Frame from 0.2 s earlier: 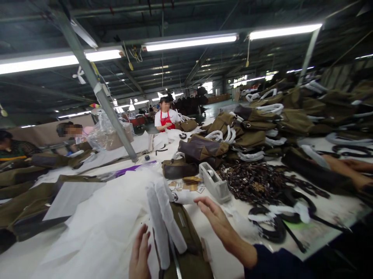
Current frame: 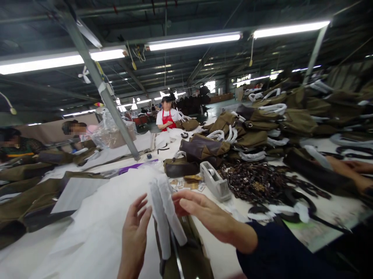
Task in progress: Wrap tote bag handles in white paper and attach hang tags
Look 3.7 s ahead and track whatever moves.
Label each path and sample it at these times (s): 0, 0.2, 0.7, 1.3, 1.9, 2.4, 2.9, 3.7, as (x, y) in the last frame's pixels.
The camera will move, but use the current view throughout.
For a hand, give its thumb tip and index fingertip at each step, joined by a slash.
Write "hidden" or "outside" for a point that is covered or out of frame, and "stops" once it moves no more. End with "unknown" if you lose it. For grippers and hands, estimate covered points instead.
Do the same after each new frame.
olive tote bag with white-wrapped handles: (184, 252) (183, 257) (180, 235) (191, 228) (185, 234) stops
left hand: (151, 207)/(147, 197) (162, 187)/(163, 179) (161, 196)/(160, 197) (160, 216)/(171, 224) (158, 186)/(159, 184) (165, 202)/(161, 206) (160, 190)/(156, 190) (177, 191)/(178, 189)
right hand: (183, 201)/(174, 200) (160, 207)/(159, 196) (182, 188)/(182, 177) (200, 182)/(210, 199) (187, 182)/(187, 179) (191, 186)/(198, 184) (196, 178)/(191, 173) (183, 187)/(185, 181)

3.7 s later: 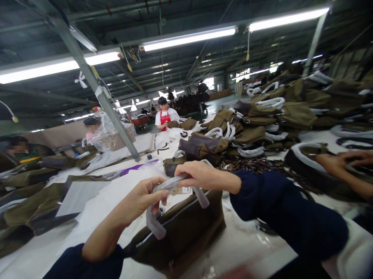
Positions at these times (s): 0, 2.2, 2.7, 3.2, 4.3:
olive tote bag with white-wrapped handles: (181, 231) hidden (164, 232) (165, 237) (169, 241)
white paper strip: hidden (172, 218) (185, 211) (173, 212) (165, 183)
right hand: (179, 186)/(180, 181) (160, 209)/(163, 214) (174, 201)/(180, 205) (159, 198)/(159, 205) (175, 176)/(175, 182)

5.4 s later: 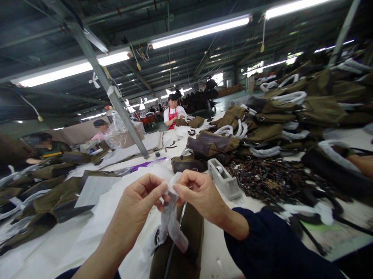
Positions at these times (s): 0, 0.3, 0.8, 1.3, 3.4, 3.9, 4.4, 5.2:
olive tote bag with white-wrapped handles: (180, 244) (179, 245) (179, 243) (177, 248) (214, 234) hidden hidden hidden
white paper strip: (174, 184) (170, 186) (164, 179) (158, 181) hidden hidden hidden hidden
left hand: (169, 183)/(168, 191) (168, 185)/(167, 185) (164, 179)/(157, 179) (152, 176)/(142, 176) (193, 174)/(197, 168) unknown
right hand: (173, 186)/(182, 192) (171, 187)/(175, 193) (167, 182)/(171, 192) (169, 186)/(174, 197) unknown

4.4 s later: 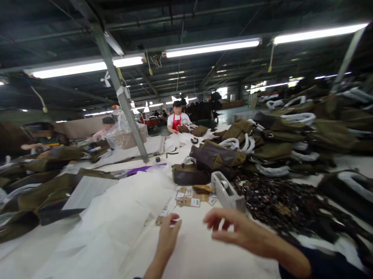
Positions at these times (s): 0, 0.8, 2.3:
olive tote bag with dark brown base: (217, 157) (212, 158) (208, 161)
left hand: (182, 220)/(181, 219) (197, 231)/(198, 224) (207, 225)/(209, 222)
right hand: (215, 239)/(208, 228) (215, 165)/(216, 153) (207, 163)/(210, 162)

